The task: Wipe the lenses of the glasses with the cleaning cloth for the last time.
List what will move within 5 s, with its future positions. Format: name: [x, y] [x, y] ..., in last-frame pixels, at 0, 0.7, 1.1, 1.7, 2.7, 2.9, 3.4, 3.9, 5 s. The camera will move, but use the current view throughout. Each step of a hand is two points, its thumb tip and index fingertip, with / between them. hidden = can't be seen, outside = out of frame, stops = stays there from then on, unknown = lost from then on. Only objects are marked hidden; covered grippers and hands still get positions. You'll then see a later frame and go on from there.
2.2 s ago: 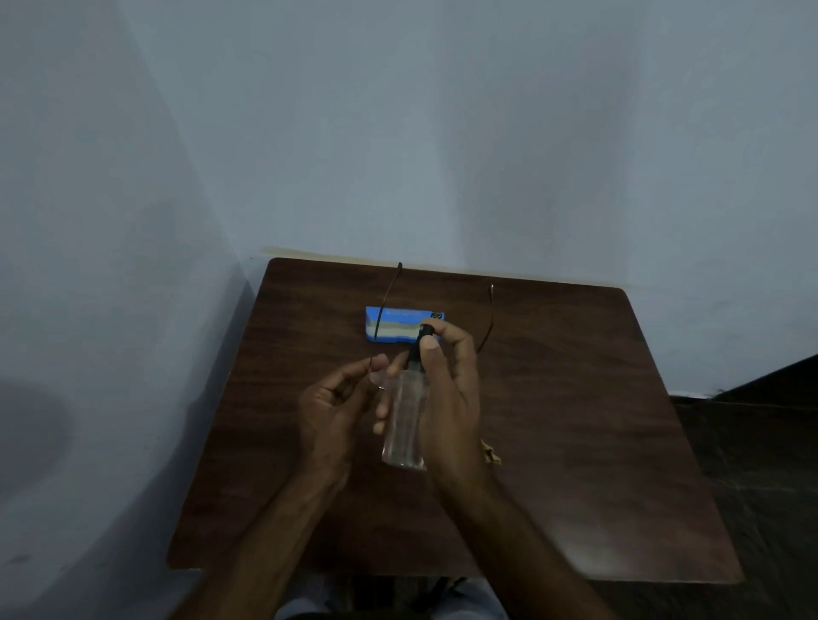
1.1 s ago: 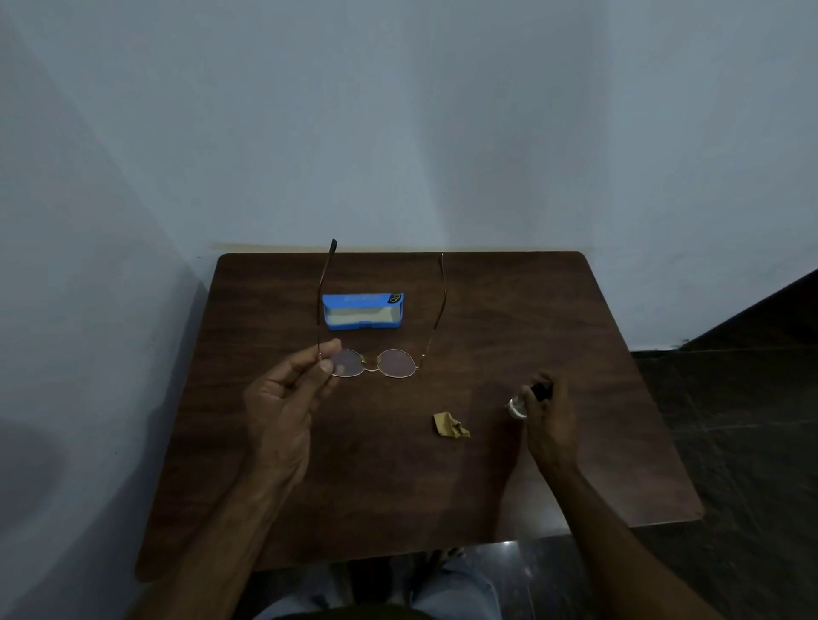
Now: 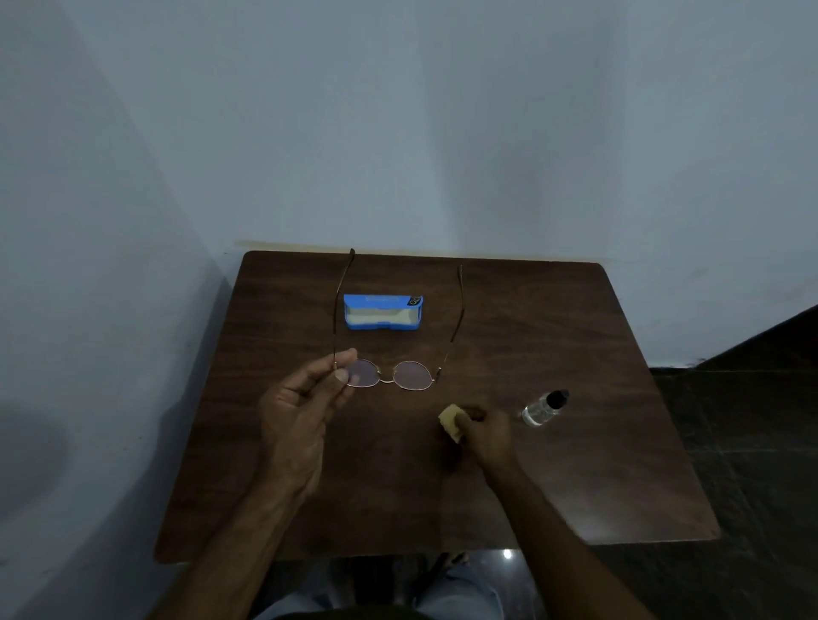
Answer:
round wire-frame glasses: [386, 375] [392, 379] [384, 370] [381, 370] [374, 380] [379, 373] [374, 385] [373, 393] [382, 380]
yellow cleaning cloth: [452, 421] [451, 377] [450, 376] [447, 383] [457, 357] [436, 382] [469, 344] [484, 308] [331, 371]
left hand: [342, 374]/[343, 351] [351, 374]/[352, 352] [369, 370]/[354, 341] [381, 382]/[385, 378] [373, 391]/[378, 389] [380, 384]/[385, 380] [373, 395]/[378, 393] [371, 403]/[378, 402] [374, 400]/[374, 391]
right hand: [461, 421]/[458, 410] [444, 389]/[451, 357] [437, 377]/[438, 361] [433, 392]/[455, 343] [446, 361]/[492, 309] [425, 387]/[466, 341] [461, 347]/[527, 297] [483, 310]/[506, 283] [342, 391]/[337, 362]

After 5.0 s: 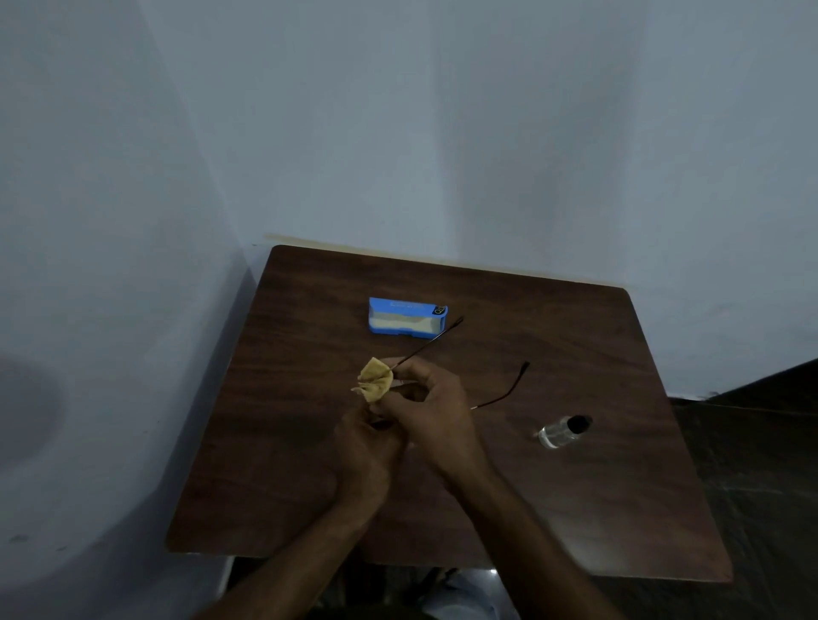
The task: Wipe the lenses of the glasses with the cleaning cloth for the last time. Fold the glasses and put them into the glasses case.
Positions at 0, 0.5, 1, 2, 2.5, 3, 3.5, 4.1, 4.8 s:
round wire-frame glasses: [412, 390] [402, 383] [409, 386] [429, 393] [432, 378] [432, 386] [451, 389] [458, 371] [410, 352]
yellow cleaning cloth: [373, 380] [395, 328] [426, 307] [459, 309] [542, 309] [483, 431] [478, 440] stops
left hand: [401, 409]/[403, 401] [408, 393]/[409, 393] [412, 397]/[415, 395] [430, 405]/[433, 402] [433, 389]/[436, 382] [435, 395]/[439, 392] [450, 398]/[461, 394] [452, 379]/[463, 376] [412, 361]/[422, 363]
right hand: [376, 399]/[373, 369] [404, 333]/[404, 326] [446, 301]/[430, 313] [484, 300]/[465, 307] [573, 309]/[555, 302] [496, 430]/[493, 426] [506, 408]/[504, 401] [508, 367]/[506, 349] [451, 306]/[441, 263]

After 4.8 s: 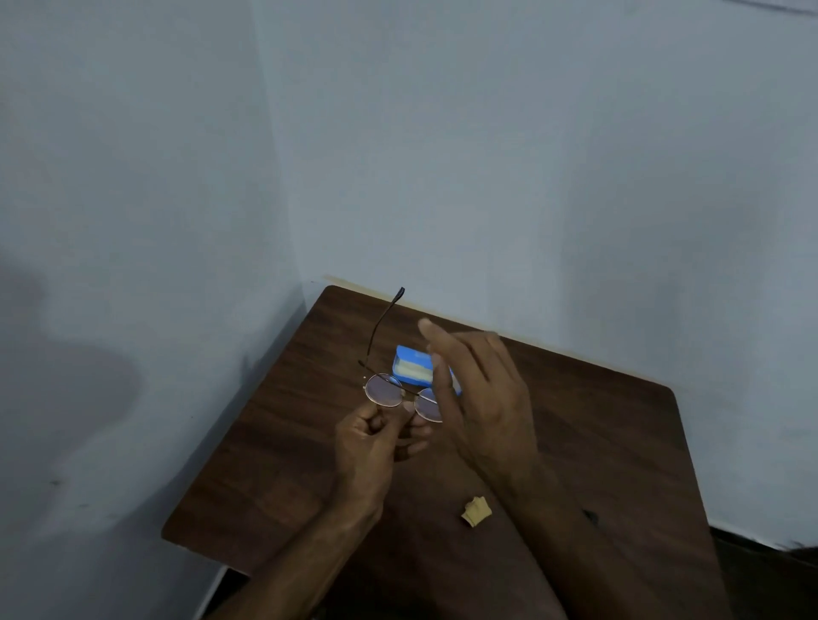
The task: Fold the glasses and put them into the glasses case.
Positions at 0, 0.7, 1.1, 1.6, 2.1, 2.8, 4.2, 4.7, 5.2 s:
round wire-frame glasses: [408, 396] [397, 379] [390, 386] [406, 387] [447, 400] [457, 381] [426, 372] stops
left hand: [408, 405]/[416, 409] [396, 391]/[403, 387] [389, 393]/[395, 395] [405, 393]/[412, 397] [391, 365]/[395, 359] [405, 373]/[409, 350] [411, 371]/[415, 343] [409, 368]/[413, 344] [403, 381]/[408, 354]
right hand: [443, 358]/[435, 317] [458, 410]/[445, 373] [438, 418]/[446, 370] [436, 415]/[437, 388] [471, 411]/[473, 404] [479, 394]/[478, 388] [449, 378]/[454, 384] [446, 375]/[453, 371] [471, 427]/[473, 425]

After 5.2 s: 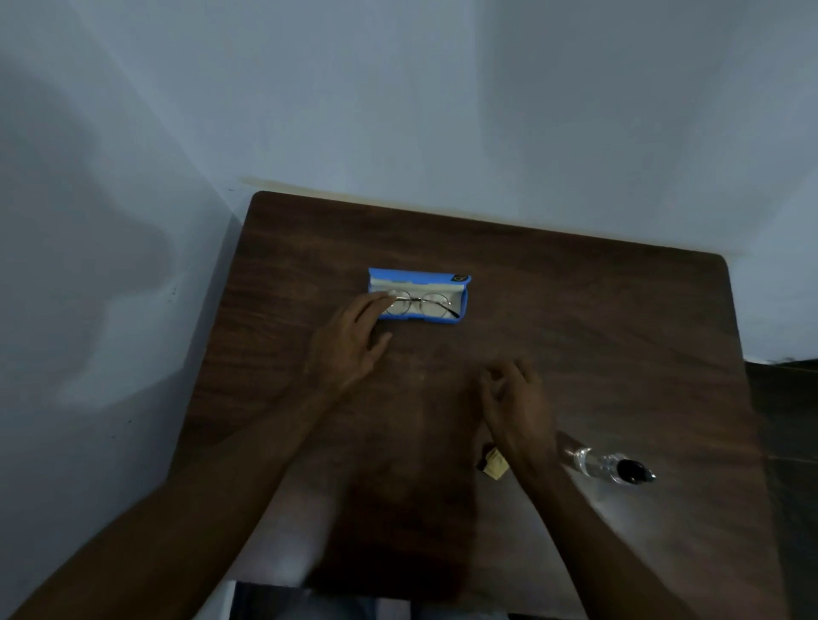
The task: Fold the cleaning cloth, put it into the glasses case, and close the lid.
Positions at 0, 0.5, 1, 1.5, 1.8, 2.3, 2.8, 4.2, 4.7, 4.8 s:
yellow cleaning cloth: [495, 463] [493, 462] [472, 470] [445, 456] [446, 438] [435, 404] [431, 395] [414, 306] stops
left hand: [388, 332]/[388, 294] [442, 447]/[448, 425] [463, 453]/[473, 447] [428, 444]/[436, 434] [435, 438]/[433, 427] [430, 399]/[436, 396] [415, 387]/[426, 379] [410, 301]/[403, 294] [410, 302]/[409, 295] [411, 304]/[410, 297]
right hand: [485, 378]/[487, 374] [496, 473]/[501, 459] [497, 478]/[495, 467] [461, 450]/[460, 449] [446, 443]/[464, 431] [429, 445]/[436, 415] [436, 401]/[439, 391] [429, 312]/[422, 301] [427, 319]/[423, 305] [425, 319]/[422, 308]

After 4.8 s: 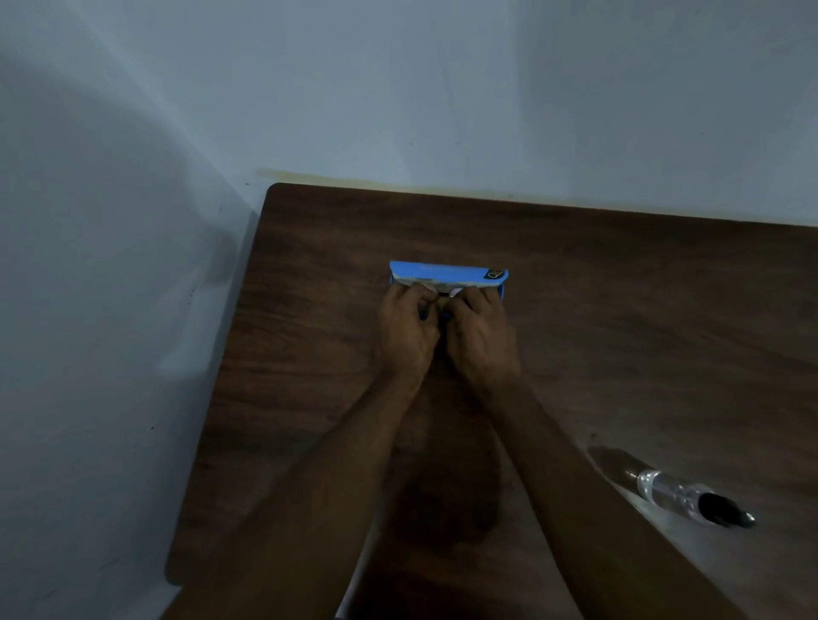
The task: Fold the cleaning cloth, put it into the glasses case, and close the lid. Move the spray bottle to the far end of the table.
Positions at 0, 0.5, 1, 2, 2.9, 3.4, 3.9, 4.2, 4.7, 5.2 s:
clear spray bottle with black nozzle: [690, 500] [690, 500] [690, 500] [690, 500] [690, 500] [690, 500] [690, 500] [690, 500] [640, 432] [535, 239]
blue glasses case: [447, 286] [447, 286] [441, 300] [431, 287] [419, 216] stops
left hand: [434, 303]/[432, 295] [370, 279]/[367, 283] [401, 286]/[386, 277] [389, 276]/[374, 268] [380, 216]/[350, 209] [443, 336]/[415, 289] [449, 339]/[420, 292] stops
right hand: [450, 320]/[447, 306] [519, 294]/[516, 285] [490, 287]/[497, 277] [475, 282]/[491, 275] [467, 215]/[484, 208] [465, 387]/[485, 357] [594, 516]/[614, 505] [638, 513]/[706, 517] [610, 423]/[640, 424] [521, 257]/[544, 235]

